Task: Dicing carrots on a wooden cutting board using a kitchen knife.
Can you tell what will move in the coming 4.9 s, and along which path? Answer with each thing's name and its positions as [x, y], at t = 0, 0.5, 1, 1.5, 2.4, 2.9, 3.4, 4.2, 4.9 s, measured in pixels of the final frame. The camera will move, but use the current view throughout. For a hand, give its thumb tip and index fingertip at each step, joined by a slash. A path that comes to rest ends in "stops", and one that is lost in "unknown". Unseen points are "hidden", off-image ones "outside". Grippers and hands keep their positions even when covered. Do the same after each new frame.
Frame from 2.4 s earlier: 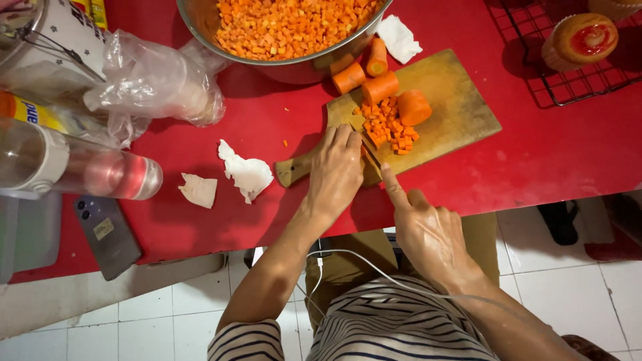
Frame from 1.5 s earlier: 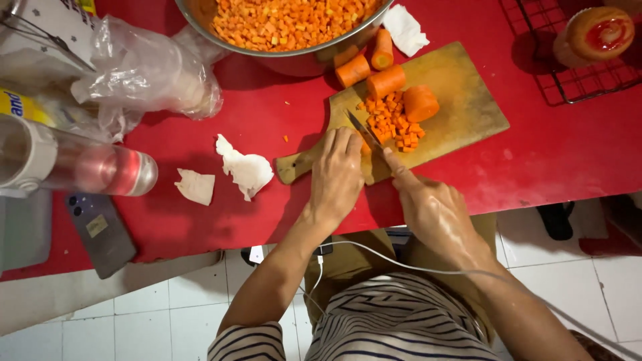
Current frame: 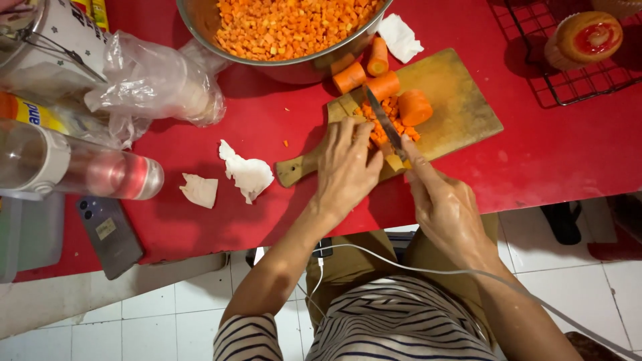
yellow-handled kitchen knife: [398, 147] [393, 152] [386, 151] [383, 151] [381, 163] [372, 146] [376, 152] [370, 150] [365, 152]
bunch of carrot sticks: [372, 140] [364, 145] [357, 144] [359, 142] [363, 139] [365, 137] [363, 144] [354, 146] [361, 139]
left hand: [379, 151]/[372, 130] [370, 158]/[361, 132] [357, 156]/[353, 133] [359, 153]/[358, 131] [356, 155]/[358, 144] [356, 147]/[357, 140] [352, 152]/[352, 153] [352, 151]/[353, 148] [342, 158]/[349, 154]
right hand: [415, 179]/[403, 141] [412, 185]/[393, 150] [409, 185]/[388, 149] [408, 188]/[387, 151] [407, 204]/[386, 161] [403, 192]/[378, 148] [406, 191]/[384, 152] [397, 186]/[376, 149] [390, 197]/[368, 152]

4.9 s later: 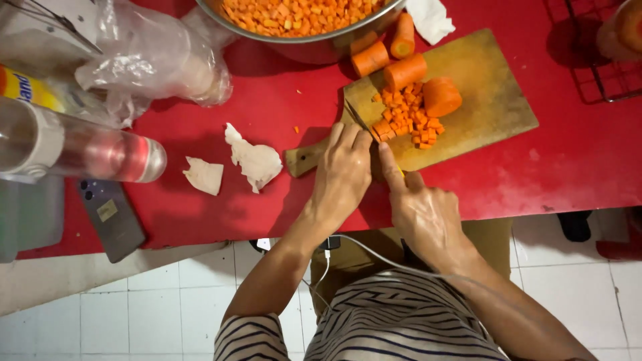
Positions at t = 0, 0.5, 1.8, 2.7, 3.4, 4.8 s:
yellow-handled kitchen knife: [382, 146] [406, 151] [504, 150] [437, 165] [489, 148] [491, 161]
thick carrot chunk: [441, 96] [441, 96] [451, 100] [358, 113] [353, 123] [353, 123]
small pile of diced carrots: [410, 116] [410, 116] [410, 116] [410, 116] [446, 105] [444, 106]
left hand: [357, 151]/[365, 147] [361, 133]/[369, 121] [446, 118]/[457, 67] [392, 143]/[393, 117] [480, 143]/[439, 85] [467, 128]/[411, 74]
right hand: [407, 196]/[385, 146] [421, 191]/[406, 153] [511, 180]/[515, 140] [468, 202]/[449, 176] [517, 173]/[504, 141] [513, 185]/[506, 152]

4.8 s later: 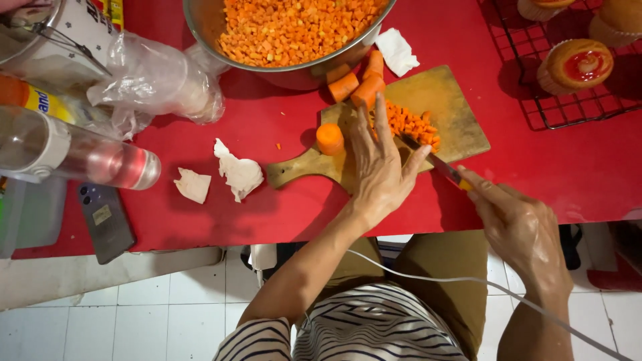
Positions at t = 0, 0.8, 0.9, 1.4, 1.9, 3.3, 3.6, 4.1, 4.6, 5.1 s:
yellow-handled kitchen knife: [452, 175] [488, 162] [492, 161] [498, 156] [449, 157] [374, 12] [384, 10] [470, 106] [468, 134] [457, 143]
small pile of diced carrots: [410, 125] [420, 127] [424, 126] [426, 117] [433, 114] [410, 139] [410, 139] [410, 139] [410, 139] [418, 126]
left hand: [427, 145]/[377, 96] [451, 146]/[411, 93] [453, 145]/[417, 95] [446, 133]/[430, 103] [447, 122]/[429, 91] unknown
right hand: [473, 198]/[465, 167] [505, 187]/[503, 153] [504, 184]/[506, 152] [514, 182]/[513, 147] [454, 180]/[450, 148] [392, 33]/outside [404, 38]/outside [478, 127]/[477, 104] [485, 153]/[479, 127] [476, 164]/[472, 141]

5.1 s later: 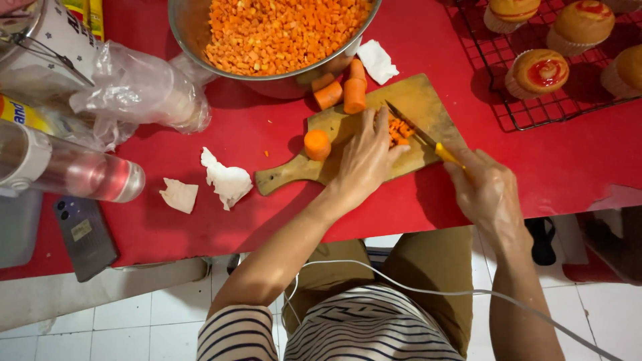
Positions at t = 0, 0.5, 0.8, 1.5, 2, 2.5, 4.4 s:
yellow-handled kitchen knife: [435, 145] [411, 159] [412, 154] [407, 52] [393, 35] [443, 138] [409, 61]
small pile of diced carrots: [398, 130] [391, 129] [393, 126] [383, 20] [380, 137] [392, 139] hidden
left hand: [409, 150]/[384, 108] [404, 148]/[387, 113] [404, 142]/[392, 112] [401, 35]/[390, 10] [299, 26]/[324, 2] [400, 164]/[380, 112] unknown
right hand: [454, 164]/[449, 143] [417, 181]/[415, 155] [422, 176]/[420, 153] [427, 83]/[414, 44] [410, 62]/[403, 26] [455, 154]/[451, 133] [423, 88]/[421, 51]

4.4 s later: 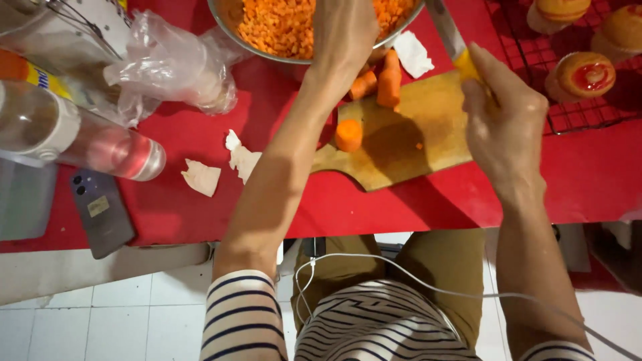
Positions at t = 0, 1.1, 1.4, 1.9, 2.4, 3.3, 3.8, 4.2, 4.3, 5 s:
yellow-handled kitchen knife: [460, 56] [464, 176] [449, 181] [442, 182] [450, 104] [444, 168] [448, 162] stops
thick carrot chunk: [348, 134] [348, 134] [348, 134] [348, 134] [348, 134] [399, 153] stops
right hand: [472, 85]/[475, 47] [473, 200]/[469, 172] [456, 205]/[449, 175] [448, 205]/[443, 178] [450, 125]/[447, 110] [447, 187]/[452, 170] [451, 179]/[454, 168] [451, 180]/[452, 168] [450, 179]/[453, 167] [452, 191]/[453, 167]

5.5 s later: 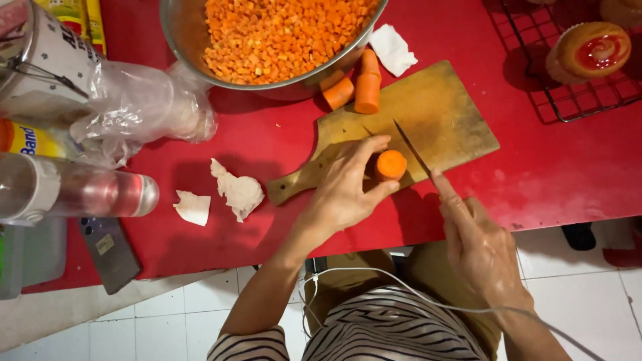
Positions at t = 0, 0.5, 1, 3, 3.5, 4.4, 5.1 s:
yellow-handled kitchen knife: [433, 178] [425, 191] [440, 180] [440, 147] [444, 142] [422, 191] [422, 191]
thick carrot chunk: [390, 166] [394, 165] [401, 163] hidden [405, 166] [396, 171] [394, 172]
left hand: [393, 185]/[389, 139] [383, 162]/[396, 145] [391, 175]/[388, 135] [430, 171]/[427, 145] [416, 179]/[401, 147] [386, 172]/[392, 148] [389, 170]/[392, 148]
right hand: [445, 214]/[441, 175] [445, 233]/[431, 195] [453, 224]/[447, 183] unknown

